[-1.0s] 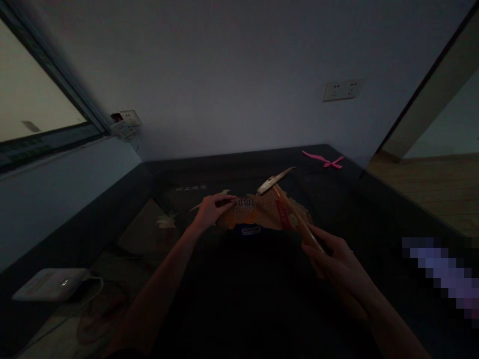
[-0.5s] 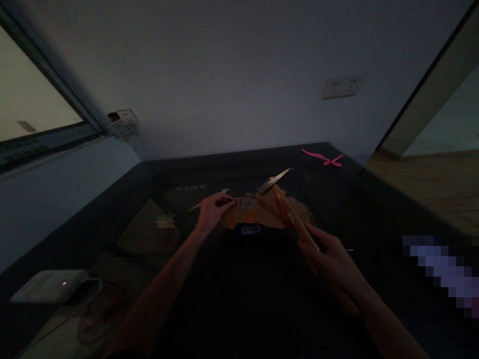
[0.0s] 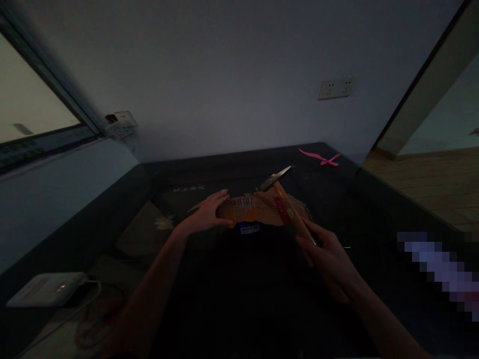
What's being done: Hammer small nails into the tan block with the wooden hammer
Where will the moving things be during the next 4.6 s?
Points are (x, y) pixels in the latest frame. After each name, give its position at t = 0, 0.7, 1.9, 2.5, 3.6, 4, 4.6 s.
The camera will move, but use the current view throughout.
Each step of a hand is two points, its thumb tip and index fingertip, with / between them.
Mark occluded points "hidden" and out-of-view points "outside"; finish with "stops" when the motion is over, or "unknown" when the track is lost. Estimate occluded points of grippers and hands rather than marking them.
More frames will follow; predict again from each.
wooden-handled hammer: (296, 220) (300, 217) (352, 250) (306, 225) (306, 218) stops
tan block with nails on blue base: (258, 211) (265, 208) (319, 184) (324, 182) (317, 182) stops
left hand: (232, 223)/(232, 196) (240, 225)/(237, 201) (296, 198)/(289, 181) (301, 196)/(291, 177) (292, 315)/(308, 317) (289, 308)/(301, 312) (288, 307)/(299, 314)
right hand: (295, 235)/(293, 218) (297, 236)/(294, 215) (372, 263)/(366, 245) (320, 230)/(316, 223) (318, 221)/(314, 216) (317, 219)/(316, 215) (318, 218)/(318, 214)

